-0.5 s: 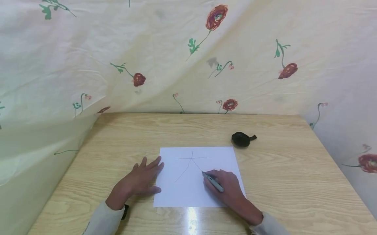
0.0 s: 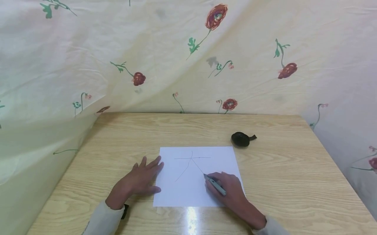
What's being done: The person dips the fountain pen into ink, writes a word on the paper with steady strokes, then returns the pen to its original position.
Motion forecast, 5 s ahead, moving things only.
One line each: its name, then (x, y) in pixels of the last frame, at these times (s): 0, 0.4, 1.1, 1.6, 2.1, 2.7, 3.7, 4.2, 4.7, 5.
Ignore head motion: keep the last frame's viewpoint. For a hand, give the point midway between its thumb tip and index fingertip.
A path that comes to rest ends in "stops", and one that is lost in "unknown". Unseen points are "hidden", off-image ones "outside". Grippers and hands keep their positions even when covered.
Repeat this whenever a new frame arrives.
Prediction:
grey fountain pen: (215, 185) (216, 186) (220, 191) (221, 192) (221, 192) (228, 185) (256, 158) (263, 150) (260, 139) (259, 141)
right hand: (213, 179) (214, 181) (218, 186) (219, 187) (219, 186) (227, 180) (255, 153) (267, 145) (267, 137) (266, 140)

